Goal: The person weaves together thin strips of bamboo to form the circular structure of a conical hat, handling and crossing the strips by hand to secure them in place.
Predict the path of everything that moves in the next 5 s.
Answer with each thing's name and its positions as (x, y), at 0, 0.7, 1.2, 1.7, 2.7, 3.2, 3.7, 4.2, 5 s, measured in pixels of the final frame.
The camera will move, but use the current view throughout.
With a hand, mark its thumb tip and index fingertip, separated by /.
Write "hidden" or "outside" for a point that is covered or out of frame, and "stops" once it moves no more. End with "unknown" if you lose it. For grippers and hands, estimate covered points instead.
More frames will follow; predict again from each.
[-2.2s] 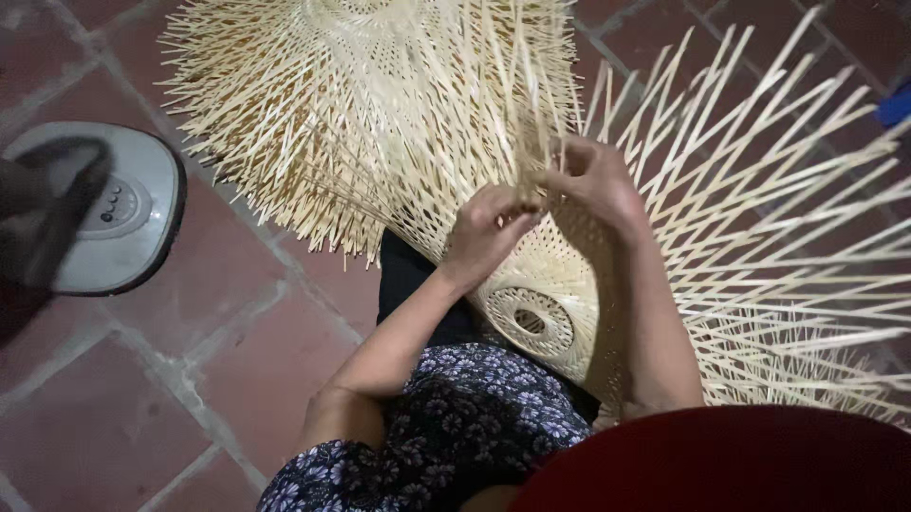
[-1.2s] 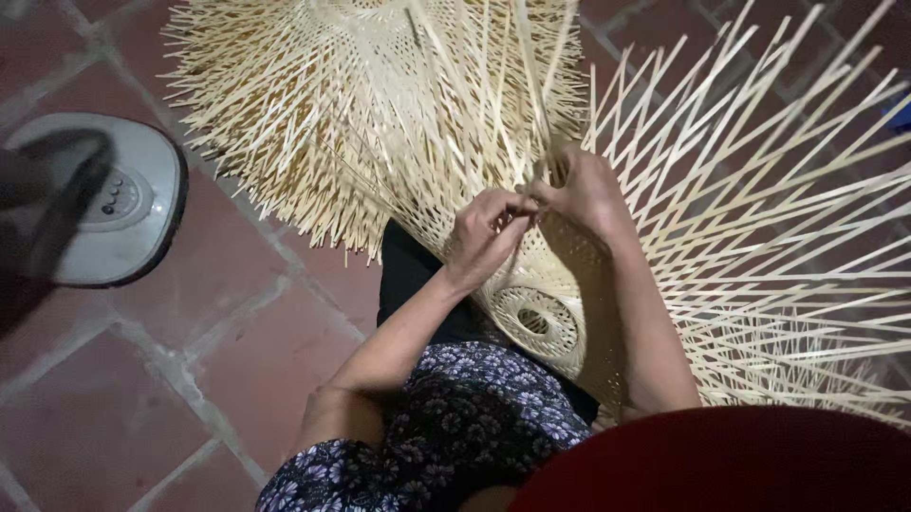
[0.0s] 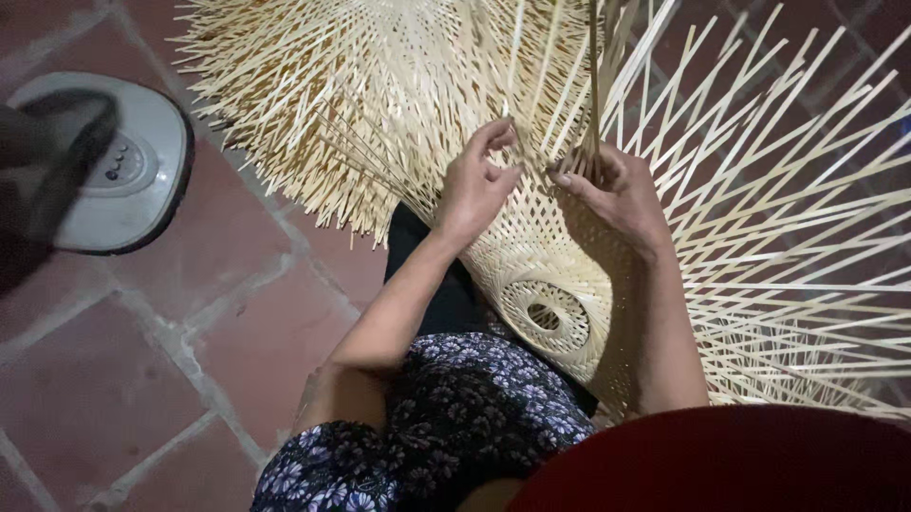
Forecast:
large woven bamboo hat disc: (542, 316) (541, 320) (543, 318) (539, 321) (536, 323) (535, 322) (528, 326) (578, 122) outside
left hand: (519, 171)/(509, 127) (530, 177)/(520, 142) (536, 187)/(537, 154) (548, 184)/(553, 151) (559, 190)/(571, 159) (566, 194)/(573, 158) (543, 187)/(567, 146) outside (291, 133)/(259, 133)
right hand: (558, 181)/(559, 167) (558, 191)/(560, 176) (559, 189)/(561, 179) (563, 180)/(565, 168) (603, 180)/(600, 171) (615, 180)/(610, 166) (649, 151)/(654, 131) (751, 271)/(759, 267) (698, 314)/(712, 309)

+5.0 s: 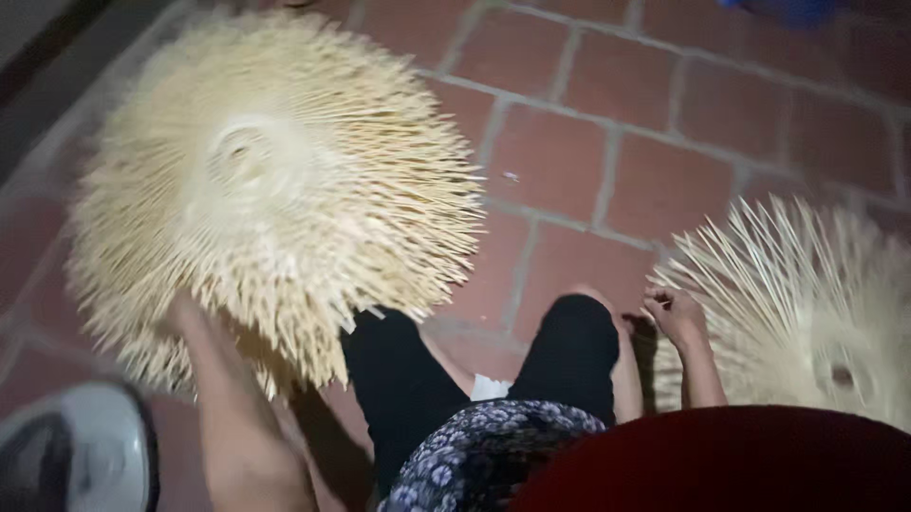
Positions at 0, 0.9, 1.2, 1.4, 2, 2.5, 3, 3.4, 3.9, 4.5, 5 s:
large woven bamboo hat disc: (239, 156) (278, 145) stops
woven bamboo hat disc with long loose spokes: (841, 375) (910, 364) outside (855, 278) (621, 271) (617, 266) (782, 71) (532, 313) (530, 342) (534, 353) (526, 346)
short curved bamboo scrap: hidden hidden hidden hidden hidden hidden hidden hidden hidden (274, 281) (137, 451)
left hand: (214, 303)/(185, 315) (398, 337)/(382, 323) unknown
right hand: (639, 292)/(648, 282) (850, 368)/(829, 384) outside (746, 324)/(729, 327) (677, 336)/(682, 328) (646, 283)/(684, 295) (810, 82)/(821, 84) (619, 243)/(620, 247) (610, 256)/(613, 266) (608, 270)/(612, 284) (602, 268)/(604, 282)

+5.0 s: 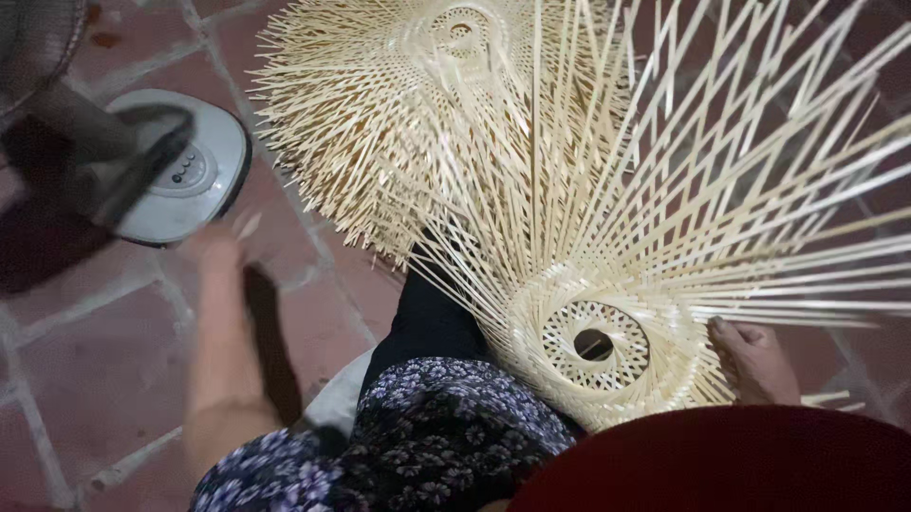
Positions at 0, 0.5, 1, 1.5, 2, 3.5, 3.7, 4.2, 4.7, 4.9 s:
woven bamboo hat disc with long loose spokes: (592, 346) (593, 333) (606, 333) (600, 333) (606, 335) (603, 342) (605, 341) (609, 340) stops
short curved bamboo scrap: (248, 225) (261, 342) stops
left hand: (253, 203)/(243, 201) (598, 226)/(604, 186) (661, 253)/(658, 222) (658, 257)/(651, 242) (669, 263)/(654, 258) (664, 262)/(651, 256) (671, 269)/(667, 260) (670, 257)/(658, 256) (662, 256)/(656, 257) (683, 266)/(678, 262)
right hand: (715, 326)/(707, 339) (713, 303)/(706, 307) (712, 295)/(714, 305) (738, 296)/(770, 309) (699, 267)/(712, 267) (689, 252)/(704, 222) (674, 249)/(691, 218) (700, 253)/(710, 247) (714, 242)/(722, 231) (662, 241)/(675, 224)

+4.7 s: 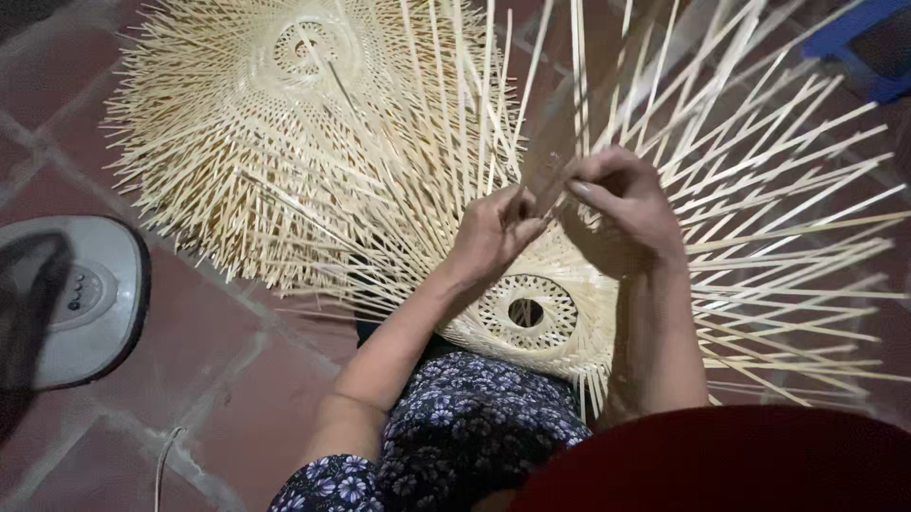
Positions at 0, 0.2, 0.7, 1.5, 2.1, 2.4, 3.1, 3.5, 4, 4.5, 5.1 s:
left hand: (540, 217)/(536, 219) (558, 220)/(553, 218) (549, 218)/(545, 210) (535, 221)/(532, 216) (527, 199)/(525, 187) (535, 203)/(527, 176) (533, 210)/(526, 192) (524, 213)/(527, 206) (526, 220)/(524, 215) (526, 216)/(525, 213) (517, 207)/(516, 205)
right hand: (569, 191)/(573, 179) (533, 204)/(538, 185) (532, 200)/(540, 180) (552, 193)/(556, 188) (540, 201)/(547, 185) (541, 202)/(541, 186) (555, 208)/(553, 192) (532, 196)/(526, 160) (526, 203)/(533, 187) (508, 203)/(502, 190) (525, 190)/(527, 184)

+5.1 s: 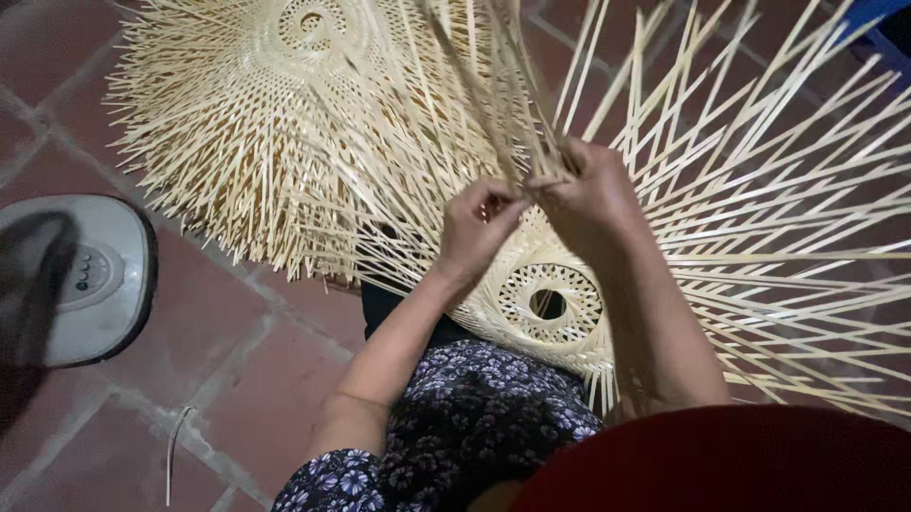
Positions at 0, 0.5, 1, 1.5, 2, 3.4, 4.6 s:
woven bamboo hat disc with long loose spokes: (547, 304) (543, 312) (542, 311) (541, 314) (542, 313) (541, 317) (530, 317)
left hand: (526, 201)/(525, 199) (530, 198)/(527, 195) (546, 189)/(556, 185) (551, 189)/(557, 180) (553, 181)/(558, 187) (585, 197)/(583, 198) (573, 214)/(590, 171)
right hand: (534, 183)/(537, 178) (535, 207)/(534, 181) (538, 182)/(547, 163) (545, 173)/(553, 158) (557, 178)/(561, 156) (606, 197)/(611, 188) (628, 216)/(642, 206)

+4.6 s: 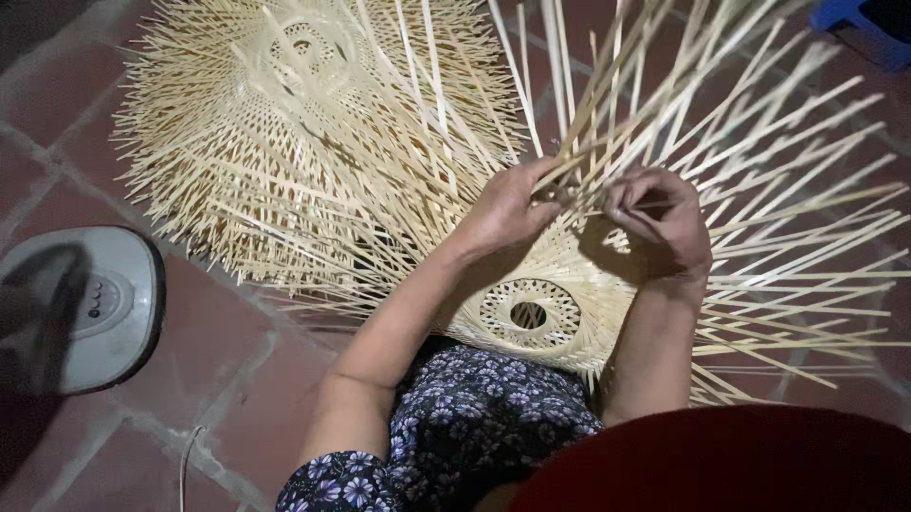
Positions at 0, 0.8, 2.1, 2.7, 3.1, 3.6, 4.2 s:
left hand: (565, 212)/(580, 170) (572, 201)/(581, 185) (572, 217)/(567, 208) (568, 224)/(577, 207) (564, 200)/(571, 185) (546, 195)/(544, 180) (560, 201)/(561, 197)
right hand: (619, 211)/(631, 200) (573, 186)/(578, 188) (558, 180)/(564, 170) (561, 173)/(571, 151) (564, 163)/(579, 163) (590, 163)/(589, 156) (552, 161)/(558, 164)

